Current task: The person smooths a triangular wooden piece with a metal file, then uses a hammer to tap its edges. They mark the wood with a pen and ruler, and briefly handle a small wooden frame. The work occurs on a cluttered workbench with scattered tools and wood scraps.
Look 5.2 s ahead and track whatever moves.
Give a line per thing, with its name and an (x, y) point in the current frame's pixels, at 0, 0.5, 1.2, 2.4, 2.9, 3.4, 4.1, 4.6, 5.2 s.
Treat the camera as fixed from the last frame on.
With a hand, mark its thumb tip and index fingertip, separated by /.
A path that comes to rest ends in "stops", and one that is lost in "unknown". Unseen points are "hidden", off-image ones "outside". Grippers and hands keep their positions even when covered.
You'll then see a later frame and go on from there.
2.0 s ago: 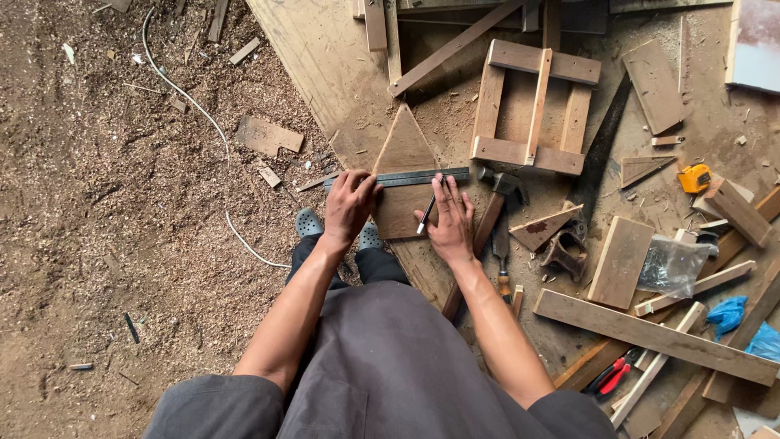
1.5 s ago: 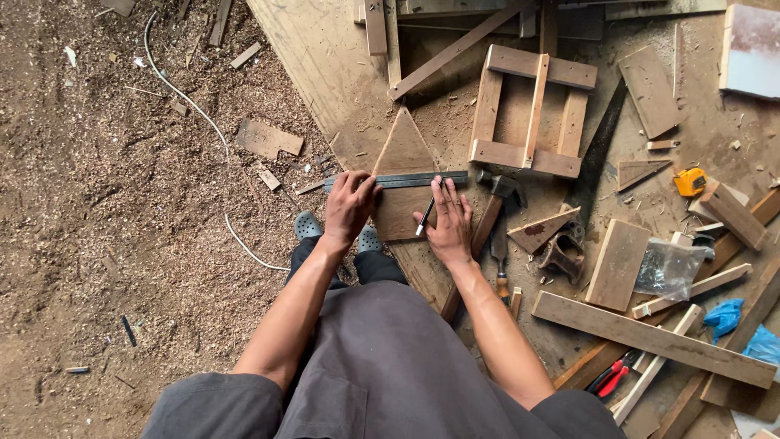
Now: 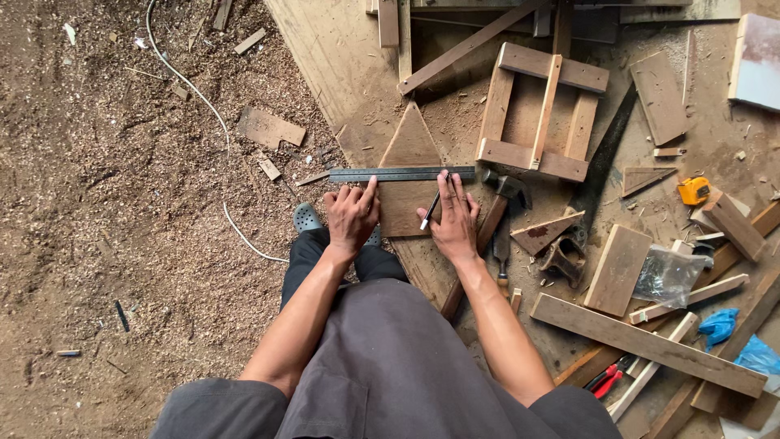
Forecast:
black pen with white end: (433, 206) (432, 207) (431, 206) (432, 206) (432, 206) (431, 206) (415, 151) (406, 152) (430, 148)
left hand: (376, 197)/(373, 177) (381, 194)/(375, 177) (419, 211)/(404, 170) (417, 217)/(407, 170) (414, 210)/(410, 170) (413, 209)/(409, 168) (403, 207)/(405, 175) (404, 206)/(393, 180) (401, 204)/(409, 167)
right hand: (418, 213)/(442, 176) (419, 213)/(442, 176) (422, 213)/(441, 174) (420, 212)/(442, 174) (420, 210)/(443, 172) (419, 209)/(442, 172) (398, 151)/(400, 155) (390, 151)/(394, 153) (416, 149)/(417, 154)

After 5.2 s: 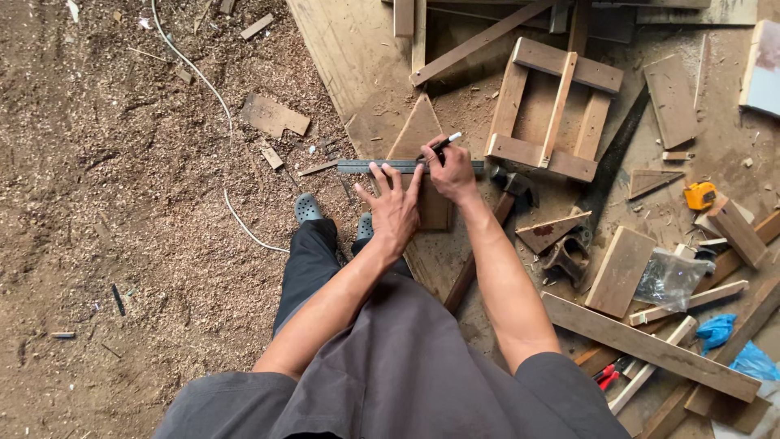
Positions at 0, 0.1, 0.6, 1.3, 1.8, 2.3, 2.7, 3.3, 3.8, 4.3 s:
dark metal ruler: (411, 167) (410, 167) (409, 167) (397, 191) (399, 187) (404, 190) (408, 197) stops
black pen with white end: (440, 146) (449, 147) (474, 148) (440, 230) (439, 223) (440, 221) (440, 220) (440, 219) (460, 180) (443, 171)
left hand: (407, 201)/(417, 165) (407, 201)/(418, 165) (405, 199)/(418, 163) (411, 216)/(400, 197) (402, 206)/(407, 182) (404, 218)/(407, 185) (408, 218)/(409, 184) (408, 219)/(408, 174) (406, 227)/(408, 168) (407, 227)/(412, 170)
right hand: (426, 146)/(426, 152) (436, 147)/(436, 154) (460, 147)/(462, 151) (422, 227)/(432, 209) (415, 233)/(432, 202) (415, 231)/(433, 200) (415, 231)/(434, 200) (416, 231)/(433, 200) (444, 174)/(440, 159) (427, 162)/(427, 162)

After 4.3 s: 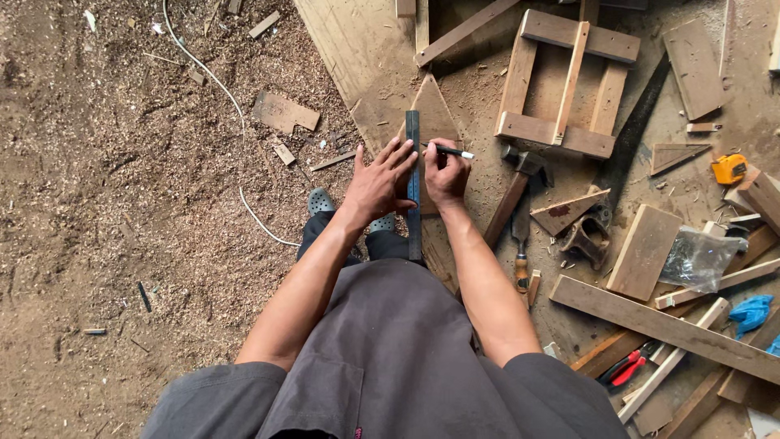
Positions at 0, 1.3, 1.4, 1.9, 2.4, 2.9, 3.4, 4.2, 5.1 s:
dark metal ruler: (413, 184) (414, 184) (414, 184) (414, 184) (417, 184) (411, 173) (409, 172) (409, 169) (432, 155)
black pen with white end: (448, 151) (443, 152) (443, 151) (447, 152) (440, 198) (433, 188) (437, 189) (442, 184) (470, 177)
left hand: (413, 211)/(416, 152) (413, 213)/(416, 151) (413, 213)/(416, 151) (414, 213)/(414, 151) (403, 185)/(397, 156) (403, 164)/(367, 155) (361, 129)/(337, 148) (365, 134)/(363, 151) (445, 233)/(442, 196)
right hand: (431, 143)/(431, 143) (427, 145)/(428, 143) (427, 145)/(428, 143) (430, 145)/(432, 141) (422, 200)/(433, 179) (421, 190)/(424, 176) (421, 189)/(427, 176) (428, 182)/(434, 169) (450, 173)/(467, 161)

